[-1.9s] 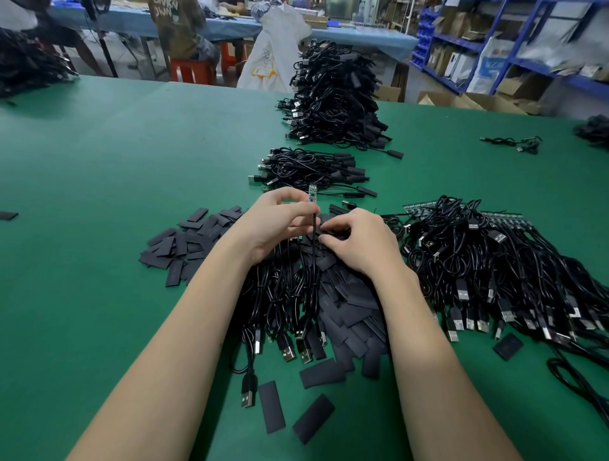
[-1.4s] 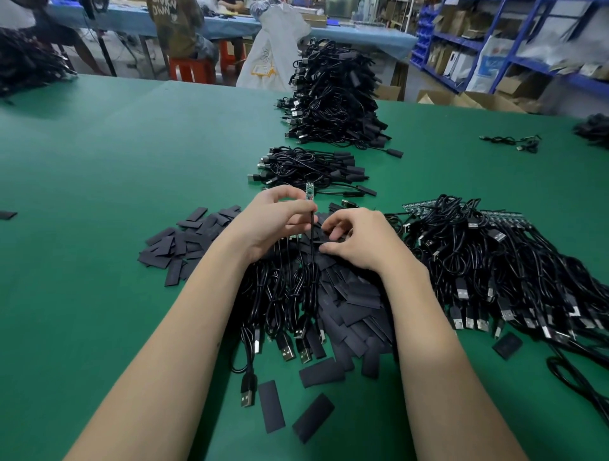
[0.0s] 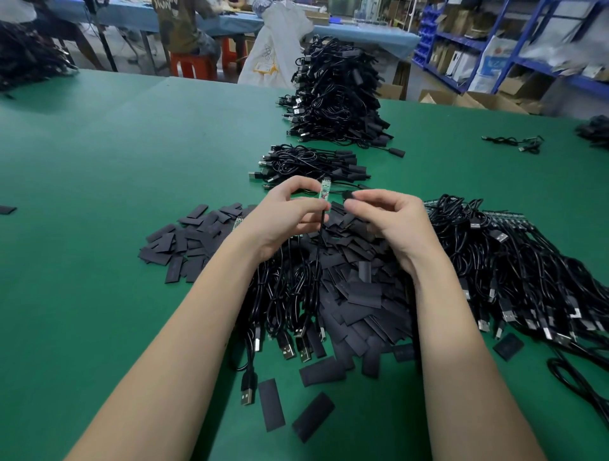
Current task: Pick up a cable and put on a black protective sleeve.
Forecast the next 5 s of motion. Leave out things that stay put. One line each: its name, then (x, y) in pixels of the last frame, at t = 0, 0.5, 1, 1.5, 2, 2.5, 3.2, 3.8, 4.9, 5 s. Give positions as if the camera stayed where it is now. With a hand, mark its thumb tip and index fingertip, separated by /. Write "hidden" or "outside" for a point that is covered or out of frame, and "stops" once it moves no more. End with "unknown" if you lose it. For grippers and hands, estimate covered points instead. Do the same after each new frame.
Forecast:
black USB cable with small circuit board: (315, 271) (315, 278) (316, 278) (316, 277) (316, 272) (318, 271) (318, 269) (317, 274) (319, 176) hidden
flat black protective sleeve: (349, 196) (385, 179) (381, 177) (371, 180) (360, 185) (354, 190) (348, 194) (352, 195) hidden hidden
left hand: (327, 207)/(323, 194) (352, 210)/(358, 204) (352, 208)/(357, 203) (349, 205)/(354, 200) (341, 208)/(339, 199) (345, 206)/(340, 206) (338, 210)/(332, 206) (338, 216)/(335, 218) (330, 161)/(334, 160) (330, 168)/(332, 156)
right hand: (344, 203)/(350, 197) (382, 176)/(379, 181) (380, 172)/(367, 180) (369, 175)/(355, 183) (355, 188)/(354, 185) (352, 192)/(349, 192) (344, 192)/(349, 178) (352, 192)/(355, 178) (324, 220)/(331, 207) (325, 219)/(335, 205)

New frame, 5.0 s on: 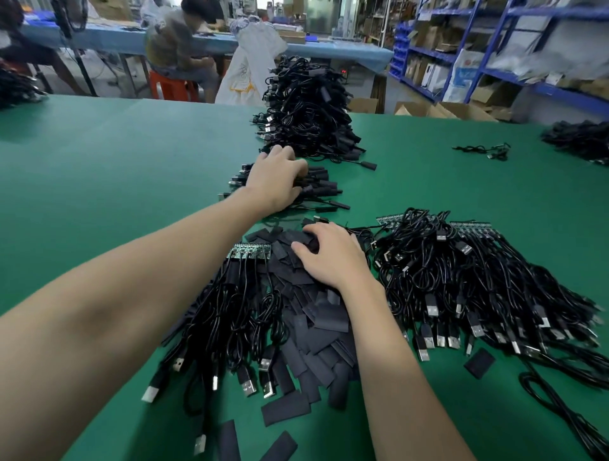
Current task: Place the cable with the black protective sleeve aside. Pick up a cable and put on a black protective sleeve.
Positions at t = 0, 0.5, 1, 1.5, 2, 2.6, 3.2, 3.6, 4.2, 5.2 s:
black USB cable with small circuit board: hidden hidden (270, 329) (270, 329) (270, 329) (265, 333) (272, 314) (267, 317) (269, 316) (275, 319)
flat black protective sleeve: hidden (315, 221) (315, 221) (315, 221) (315, 221) (315, 221) (312, 225) (311, 227) (312, 229) (328, 218)
bunch of black cables joined by a green circuit board strip: (231, 316) (231, 316) (231, 316) (222, 338) (228, 337) (224, 336) (223, 341) stops
left hand: (298, 186)/(300, 174) (298, 234)/(305, 232) (300, 256)/(303, 260) (259, 233)/(273, 239) (272, 216)/(251, 245) (269, 201)/(255, 246) (287, 240)/(284, 239) (286, 238)/(285, 235) (285, 238)/(285, 236) (298, 244)/(304, 242)
right hand: (294, 239)/(305, 223) (308, 239)/(312, 231) (325, 257)/(336, 265) (275, 246)/(282, 247) (256, 248)/(264, 247) (255, 246)/(259, 244) (310, 220)/(308, 224) (312, 227)/(314, 223) (311, 234)/(310, 229) (328, 221)/(331, 211)

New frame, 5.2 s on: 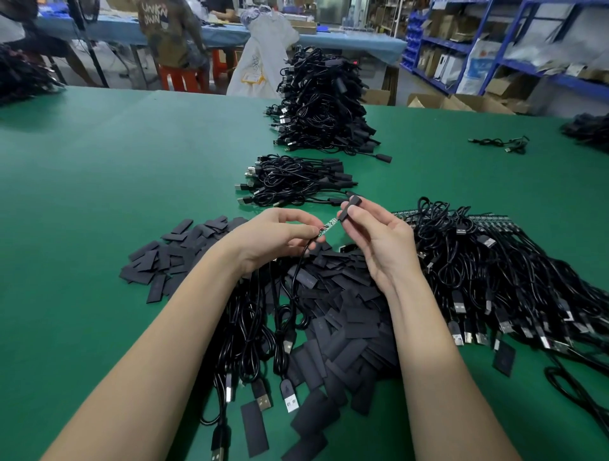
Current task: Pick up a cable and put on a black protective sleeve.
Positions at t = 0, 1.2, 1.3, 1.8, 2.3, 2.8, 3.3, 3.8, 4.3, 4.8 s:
black USB cable with small circuit board: (296, 306) (297, 305) (297, 303) (294, 297) (294, 293) (294, 283) (294, 278) (288, 255) (307, 251) (314, 215)
flat black protective sleeve: (348, 208) (334, 214) (335, 214) (340, 211) (341, 210) (337, 211) (332, 210) (322, 183) (338, 180) (361, 161)
left hand: (317, 234)/(323, 232) (317, 232)/(322, 230) (317, 231)/(321, 227) (321, 227)/(319, 226) (321, 228)/(319, 225) (323, 228)/(319, 223) (320, 222)/(316, 221) (311, 200)/(305, 196) (330, 200)/(323, 197) (330, 184)/(333, 186)
right hand: (347, 212)/(350, 202) (334, 215)/(334, 206) (336, 215)/(335, 207) (339, 210)/(340, 205) (338, 210)/(336, 204) (336, 210)/(339, 200) (329, 207)/(336, 191) (313, 229)/(313, 240) (310, 232)/(310, 225) (339, 209)/(339, 209)

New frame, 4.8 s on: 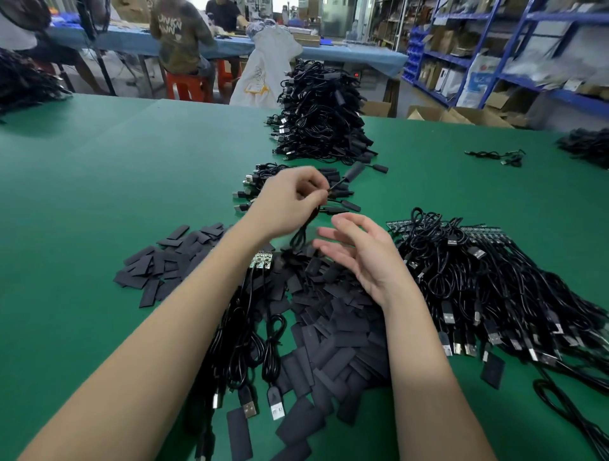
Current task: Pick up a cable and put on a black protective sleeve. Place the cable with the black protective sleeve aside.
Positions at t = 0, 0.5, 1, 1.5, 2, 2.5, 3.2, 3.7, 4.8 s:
black USB cable with small circuit board: (305, 223) (299, 183) hidden hidden hidden hidden hidden hidden hidden
black USB cable with small circuit board: (272, 347) (272, 347) (272, 347) (272, 347) (270, 349) (269, 345) (276, 342) (299, 315) (293, 327)
bunch of black cables joined by a green circuit board strip: (233, 333) (233, 333) (233, 333) (222, 330) (222, 335) (224, 332) (243, 331) (249, 343) (249, 343)
left hand: (323, 194)/(326, 195) (309, 175)/(315, 174) (280, 195)/(275, 198) (278, 220)/(257, 245) (282, 204)/(253, 238) (288, 196)/(261, 233) (291, 192)/(287, 239) (284, 203)/(291, 214) (308, 260)/(313, 242)
right hand: (331, 218)/(332, 218) (326, 223)/(323, 224) (327, 219)/(324, 219) (270, 251)/(278, 245) (269, 247)/(275, 241) (271, 237)/(279, 237) (290, 235)/(288, 235) (318, 217)/(324, 217) (248, 228)/(258, 215)

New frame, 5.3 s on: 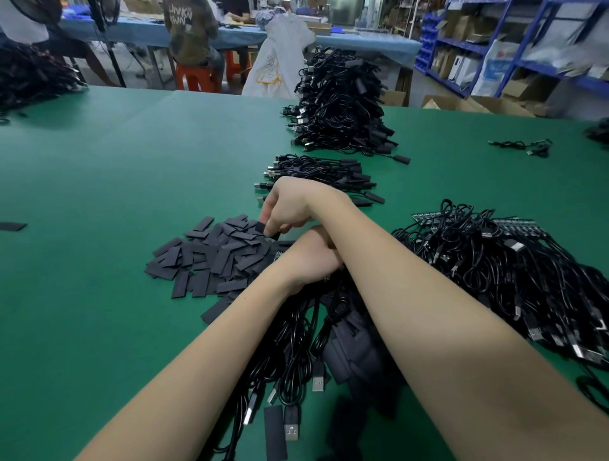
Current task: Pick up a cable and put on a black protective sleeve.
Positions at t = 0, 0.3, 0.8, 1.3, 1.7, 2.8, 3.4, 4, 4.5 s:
black USB cable with small circuit board: (330, 314) (330, 313) (328, 313) (329, 316) (329, 316) (327, 315) (329, 301) stops
flat black protective sleeve: (265, 229) (308, 203) (374, 223) (376, 215) (382, 208) (370, 217) stops
left hand: (346, 250)/(358, 246) (351, 247)/(352, 243) (347, 244)/(352, 240) (350, 244)/(354, 237) (354, 242)/(353, 231) (354, 238)/(354, 231) (357, 237)/(350, 234) (358, 235)/(353, 231) (356, 234)/(354, 232)
right hand: (267, 232)/(264, 228) (311, 202)/(312, 203) (369, 214)/(379, 211) (369, 216)/(374, 210) (376, 206)/(379, 201) (371, 215)/(367, 206) (370, 209)/(370, 206) (368, 218)/(365, 209) (364, 215)/(365, 211)

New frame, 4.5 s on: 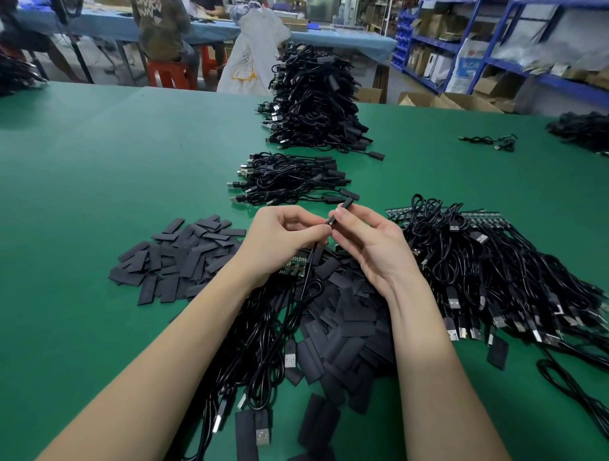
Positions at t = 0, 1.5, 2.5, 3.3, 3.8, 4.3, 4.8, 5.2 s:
black USB cable with small circuit board: (304, 297) (302, 291) (300, 293) (302, 289) (304, 287) (305, 286) (313, 276) (306, 183)
flat black protective sleeve: (341, 210) (346, 208) (346, 212) (348, 211) (343, 208) (341, 207) (350, 198) (355, 133)
left hand: (328, 231)/(327, 229) (329, 227)/(328, 222) (329, 228)/(328, 231) (327, 224)/(328, 224) (330, 228)/(326, 221) (329, 224)/(325, 221) (340, 213)/(336, 210) (340, 148)/(336, 144)
right hand: (335, 213)/(337, 208) (338, 215)/(339, 203) (340, 216)/(337, 214) (340, 213)/(338, 211) (339, 204)/(346, 188) (343, 204)/(344, 188) (365, 191)/(350, 195) (351, 197)/(335, 204)

